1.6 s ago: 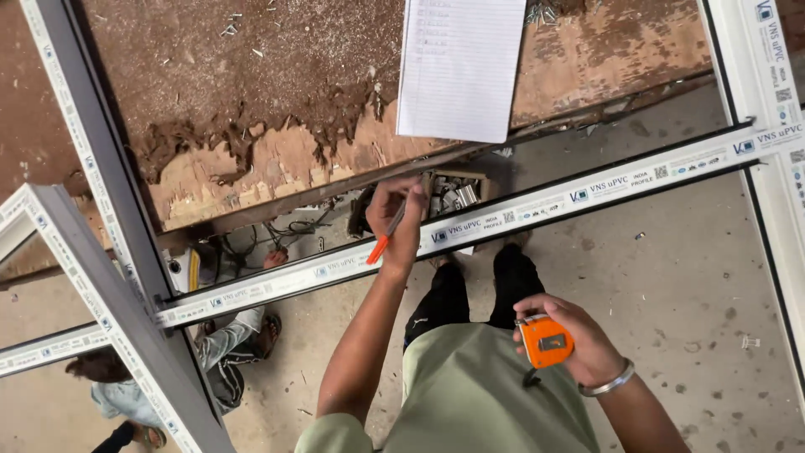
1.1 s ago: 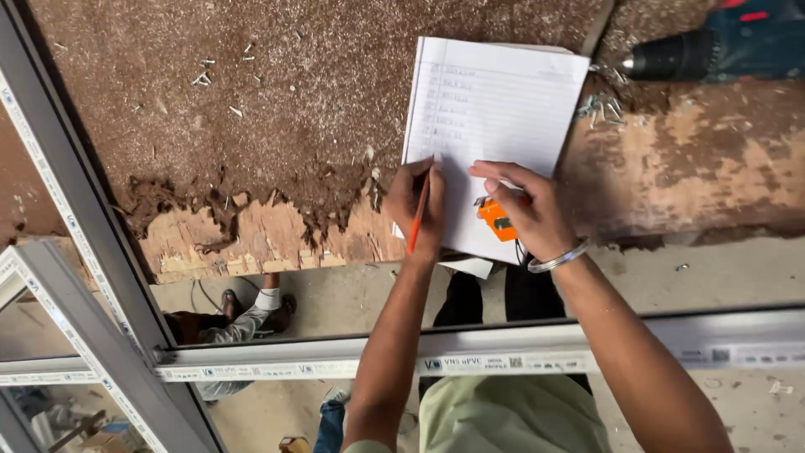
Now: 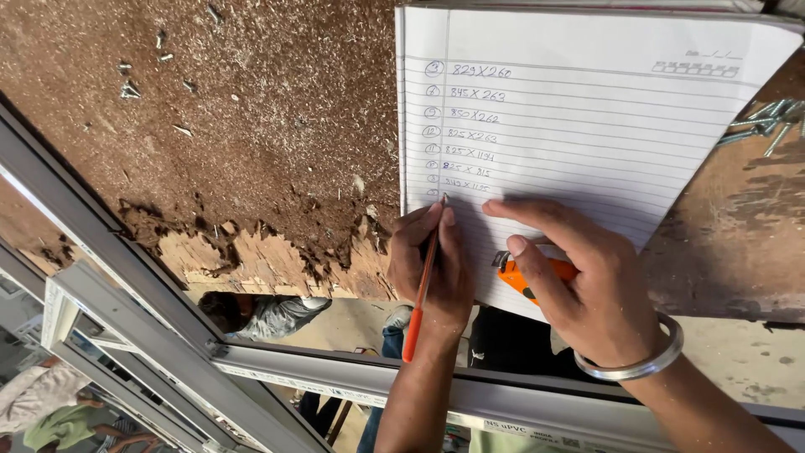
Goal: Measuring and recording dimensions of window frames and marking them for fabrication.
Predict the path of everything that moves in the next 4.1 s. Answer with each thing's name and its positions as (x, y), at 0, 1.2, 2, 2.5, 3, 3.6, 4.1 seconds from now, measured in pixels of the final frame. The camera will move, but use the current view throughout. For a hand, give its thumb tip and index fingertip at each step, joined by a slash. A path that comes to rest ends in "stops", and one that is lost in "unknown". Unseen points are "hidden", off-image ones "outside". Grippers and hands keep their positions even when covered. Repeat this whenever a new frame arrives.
pen with orange cap: (424, 283) (424, 285) (428, 285) (433, 288) (406, 291) outside outside
orange tape measure: (531, 276) (532, 274) (531, 277) (530, 277) (523, 282) outside outside
left hand: (447, 212)/(436, 212) (455, 215)/(445, 215) (455, 214)/(445, 214) (465, 216)/(454, 215) (430, 230)/(425, 228) outside outside
right hand: (514, 239)/(499, 209) (513, 240)/(500, 208) (513, 241)/(500, 210) (512, 242)/(499, 211) (511, 239)/(495, 211) outside/(605, 448) outside

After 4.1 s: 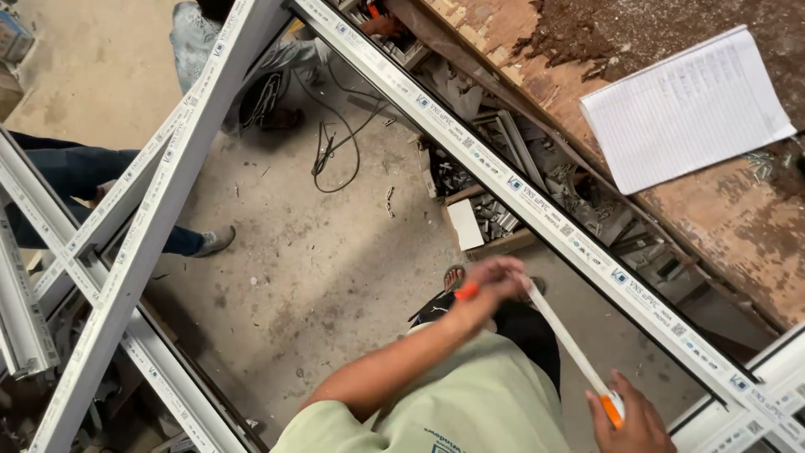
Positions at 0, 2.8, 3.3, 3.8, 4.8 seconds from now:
pen with orange cap: (478, 286) (403, 155) (387, 160) (364, 146) (314, 116)
orange tape measure: (614, 410) hidden outside outside outside
left hand: (516, 281)/(519, 268) (416, 130)/(414, 128) (405, 134)/(401, 134) (364, 108)/(367, 114) (345, 102)/(355, 107)

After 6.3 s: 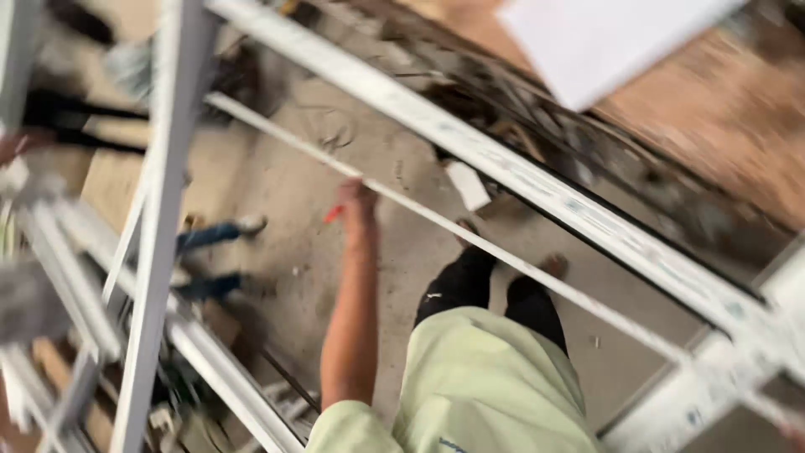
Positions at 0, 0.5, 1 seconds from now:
pen with orange cap: (337, 211) (299, 306) (230, 368)
orange tape measure: hidden (513, 236) (243, 229)
left hand: (356, 180)/(357, 180) (302, 280)/(305, 277) (217, 334)/(227, 326)
right hand: (746, 322)/(755, 311) (500, 247)/(502, 237) (239, 239)/(241, 226)

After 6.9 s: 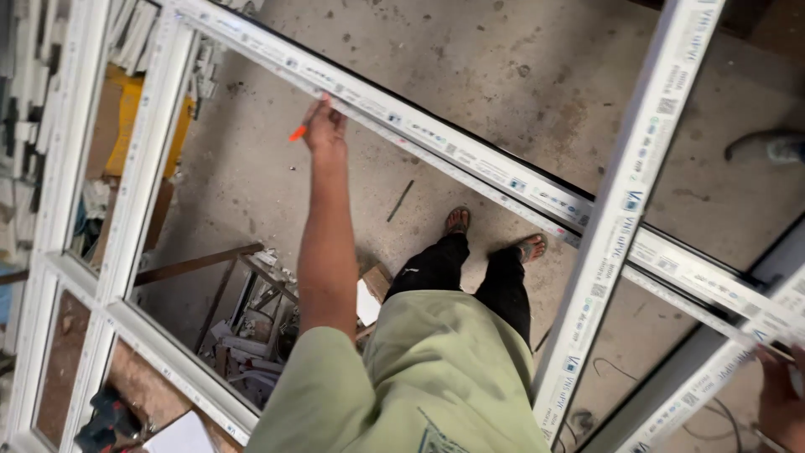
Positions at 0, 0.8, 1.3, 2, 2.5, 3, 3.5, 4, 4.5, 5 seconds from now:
pen with orange cap: (303, 128) (260, 112) (253, 110) (255, 116) (289, 121) (402, 219) (423, 280) (344, 407) outside outside
orange tape measure: (780, 365) outside outside outside outside outside outside outside (132, 402) (126, 381)
left hand: (325, 95)/(326, 93) (296, 78)/(308, 80) (290, 83)/(302, 80) (296, 84)/(304, 84) (320, 94)/(333, 93) (436, 244)/(434, 251) (438, 312)/(431, 307) (341, 429)/(336, 406) outside outside
right hand: (767, 372)/(784, 360) (803, 354)/outside outside outside (793, 387)/outside outside outside outside (115, 408)/(130, 400) (109, 386)/(129, 371)

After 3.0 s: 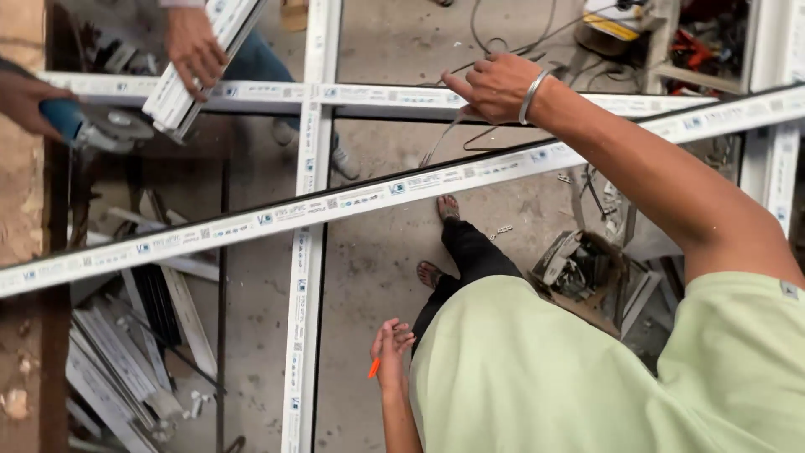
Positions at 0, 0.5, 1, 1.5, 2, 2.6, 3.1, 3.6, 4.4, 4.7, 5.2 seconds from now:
pen with orange cap: (377, 361) (417, 322) (580, 350) outside outside outside outside outside outside outside outside
orange tape measure: (481, 101) (737, 212) outside outside outside outside outside outside outside outside outside
left hand: (386, 323)/(400, 319) (440, 296)/(447, 301) (618, 340)/(603, 352) outside outside outside outside outside outside outside outside
right hand: (461, 119)/(452, 78) (713, 195)/(779, 165) outside outside outside outside outside outside outside outside outside

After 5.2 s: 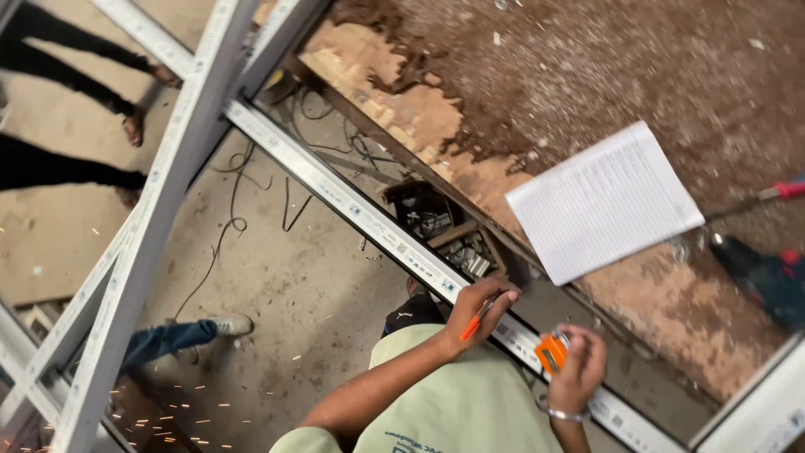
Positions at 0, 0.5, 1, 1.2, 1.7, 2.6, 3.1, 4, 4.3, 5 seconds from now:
pen with orange cap: (479, 316) (579, 347) (608, 361) (616, 360) (615, 365) (620, 360) (620, 361) (623, 367) (625, 367) (620, 375)
orange tape measure: (553, 352) (613, 380) (626, 392) (629, 391) (629, 394) (635, 394) (637, 397) (633, 394) (636, 393) (630, 398)
left hand: (513, 296)/(514, 292) (609, 326)/(606, 311) (626, 341)/(609, 323) (629, 338)/(609, 324) (628, 344)/(612, 325) (635, 342)/(613, 332) (632, 342)/(612, 328) (637, 344)/(615, 337) (633, 343)/(617, 335) (625, 349)/(614, 333)
right hand: (578, 338)/(574, 331) (630, 361)/(623, 355) (651, 370)/(628, 369) (648, 367)/(632, 367) (646, 371)/(632, 367) (650, 372)/(638, 366) (654, 374)/(643, 369) (649, 369)/(637, 364) (647, 370)/(636, 364) (643, 376)/(633, 369)

